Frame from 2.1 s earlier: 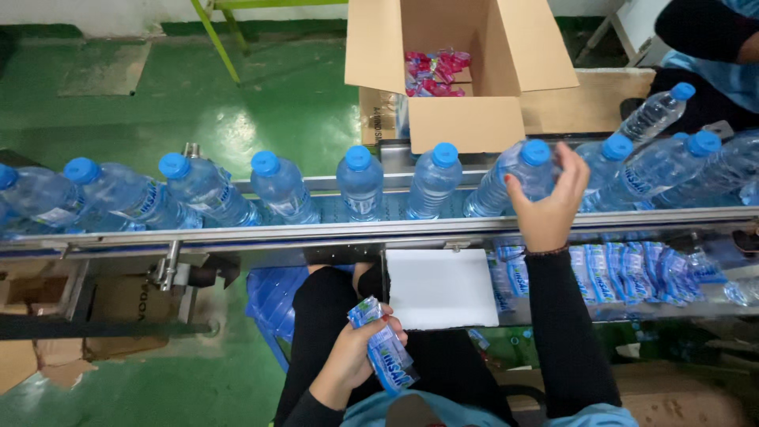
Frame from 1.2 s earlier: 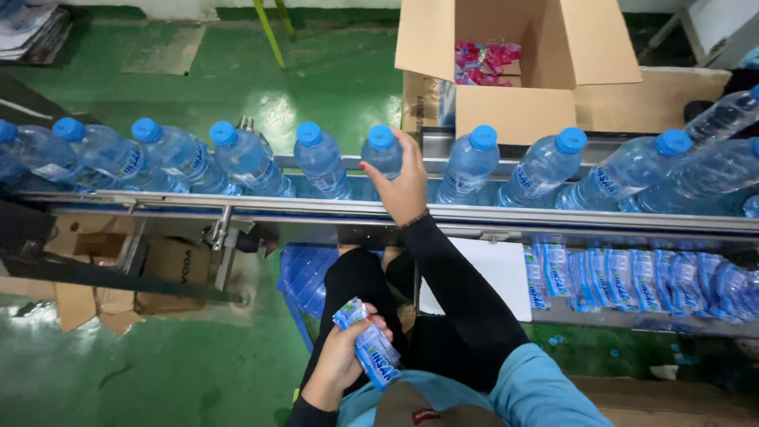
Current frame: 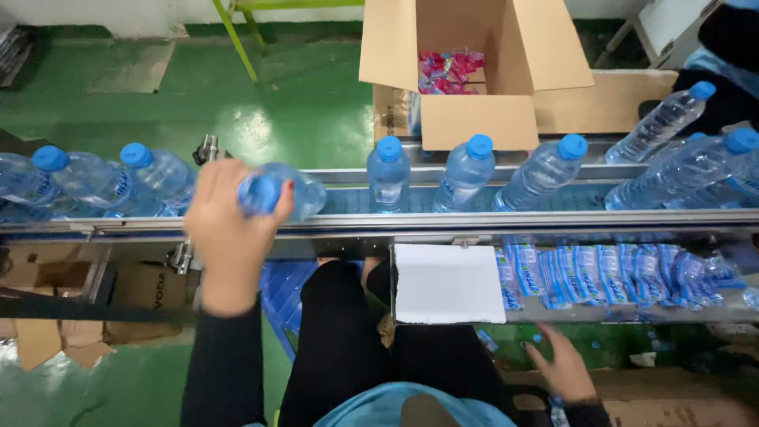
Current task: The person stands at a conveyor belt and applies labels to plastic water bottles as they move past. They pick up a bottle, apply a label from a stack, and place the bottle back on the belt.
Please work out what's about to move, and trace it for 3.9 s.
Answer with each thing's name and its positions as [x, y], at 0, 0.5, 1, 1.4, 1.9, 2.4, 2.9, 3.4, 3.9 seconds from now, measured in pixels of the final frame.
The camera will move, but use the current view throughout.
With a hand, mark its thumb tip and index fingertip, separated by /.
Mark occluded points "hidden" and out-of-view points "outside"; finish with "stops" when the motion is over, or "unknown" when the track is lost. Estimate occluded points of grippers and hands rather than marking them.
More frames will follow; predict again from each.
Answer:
stack of blue labels: [251, 196] [412, 298] [398, 327] [389, 328] [331, 313] [299, 318] [300, 317] [330, 316] [319, 322]
blue-capped water bottle: [285, 193] [504, 313] [600, 390] stops
blue sleeve label: hidden hidden hidden hidden [278, 286] [72, 211] [45, 226] stops
blue sleeve label: hidden hidden hidden hidden hidden hidden hidden [413, 142] [392, 191]
left hand: [288, 176]/[256, 185] [446, 320]/[430, 290] [401, 317]/[408, 302] [402, 310]/[396, 309] [330, 292]/[328, 282] [290, 299]/[300, 289] [299, 299]/[299, 294] [322, 299]/[330, 286] [312, 302]/[317, 297]
right hand: [528, 347]/[536, 325] [496, 344]/[518, 294] unknown

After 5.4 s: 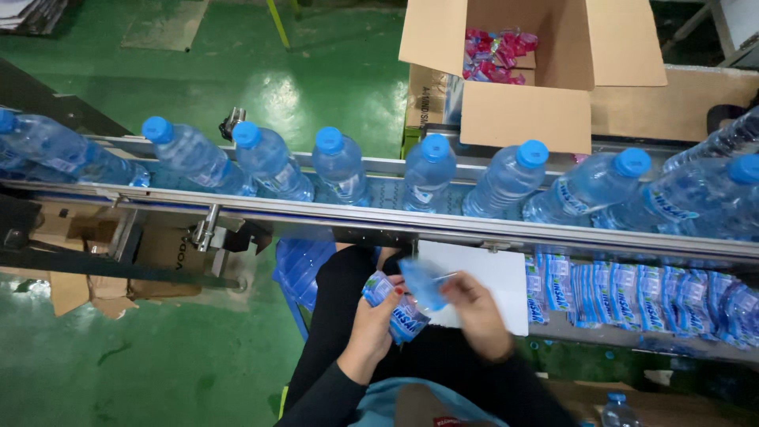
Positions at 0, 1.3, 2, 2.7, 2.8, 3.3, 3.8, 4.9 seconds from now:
stack of blue labels: [395, 306] [358, 314] [357, 309] [371, 318] [373, 318] [395, 326] [368, 319] [279, 303]
blue-capped water bottle: [504, 181] [389, 169] [565, 379] outside outside hidden hidden hidden
blue sleeve label: [421, 282] [389, 173] [570, 355] hidden hidden hidden hidden hidden
left hand: [398, 289]/[397, 280] [358, 291]/[361, 284] [361, 289]/[363, 282] [375, 296]/[379, 291] [376, 297]/[381, 292] [403, 314]/[404, 304] [382, 302]/[371, 302] [272, 287]/[276, 276]
right hand: [449, 289]/[445, 285] [372, 172]/[393, 145] [554, 355]/[584, 350] outside outside outside [391, 319]/[392, 314] [242, 183]/[278, 123]

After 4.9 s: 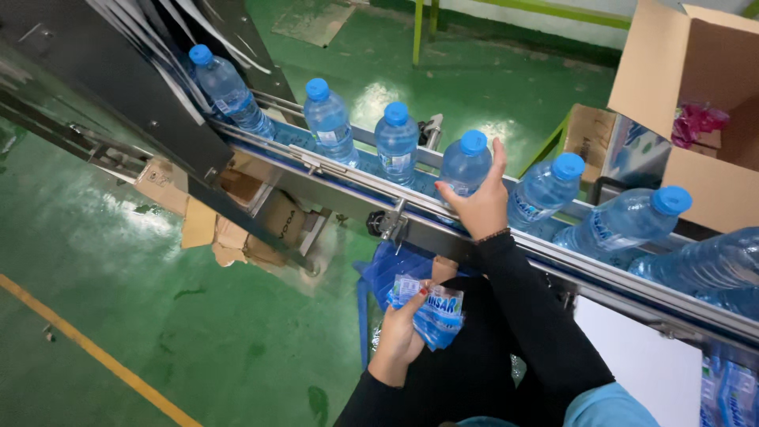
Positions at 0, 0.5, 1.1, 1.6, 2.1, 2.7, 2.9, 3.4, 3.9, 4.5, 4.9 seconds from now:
stack of blue labels: [427, 308] [432, 290] [351, 133] [313, 161] [464, 328] [524, 369] [535, 370] [522, 370] [532, 377] [530, 378] [520, 376]
blue sleeve label: [460, 180] [418, 168] [363, 139] [332, 134] hidden hidden hidden hidden hidden hidden hidden
blue sleeve label: hidden [474, 284] [607, 206] [542, 207] [542, 207] hidden hidden hidden hidden hidden hidden
blue sleeve label: hidden hidden hidden hidden hidden outside outside outside outside [682, 390] outside
left hand: [425, 290]/[429, 281] [437, 271]/[444, 265] [387, 134]/[349, 113] [331, 135]/[299, 131] [477, 314]/[473, 307] [537, 357]/[543, 340] [547, 353]/[548, 344] [536, 352]/[538, 344] [546, 359]/[547, 350] [537, 358]/[539, 353] [532, 354]/[532, 357]
right hand: [439, 185]/[502, 140] [495, 296]/[491, 286] [605, 214]/[651, 204] [516, 206]/[594, 163] [482, 333]/[485, 317] outside outside outside outside [731, 396]/[714, 395] outside

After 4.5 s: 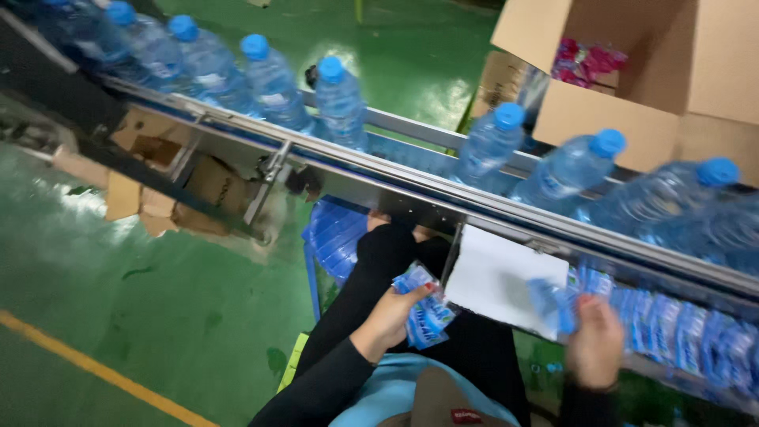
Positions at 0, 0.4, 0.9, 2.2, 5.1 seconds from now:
stack of blue labels: [423, 306] [409, 304] [418, 300] [426, 294] [302, 332]
blue sleeve label: [553, 304] [728, 157] [538, 184] hidden hidden
left hand: [429, 288]/[432, 284] [420, 284]/[421, 287] [423, 283]/[425, 279] [431, 276]/[437, 277] [339, 283]/[335, 344]
right hand: [587, 303]/[578, 305] [732, 175]/[729, 181] [530, 197]/[628, 175] [478, 236]/[511, 213] [506, 143]/[538, 131]

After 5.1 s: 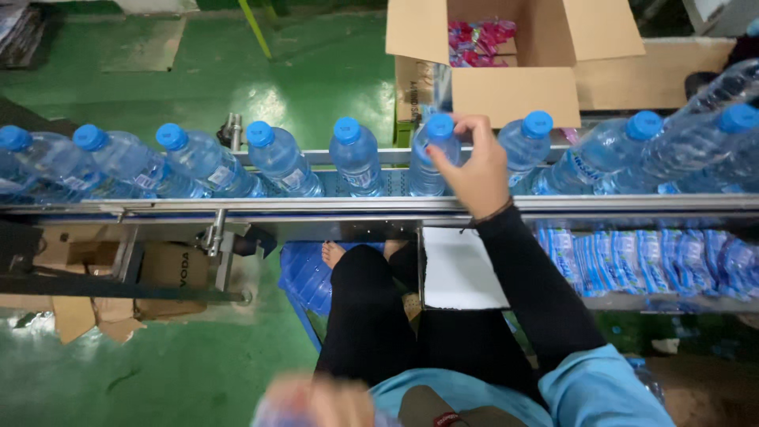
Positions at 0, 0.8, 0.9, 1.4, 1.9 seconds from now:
stack of blue labels: [291, 409] [420, 306] [424, 313] [412, 310] [411, 312]
blue sleeve label: [434, 152] [352, 182] stops
blue sleeve label: hidden [441, 297] [461, 291] [552, 135] [478, 175]
left hand: [314, 341]/[328, 408] [423, 290]/[421, 284] [421, 286]/[425, 279] [417, 292]/[417, 276] [415, 295]/[415, 277]
right hand: [430, 148]/[454, 128] [441, 295]/[443, 292] [489, 290]/[474, 282] [543, 149]/[582, 127] [467, 168]/[515, 127]

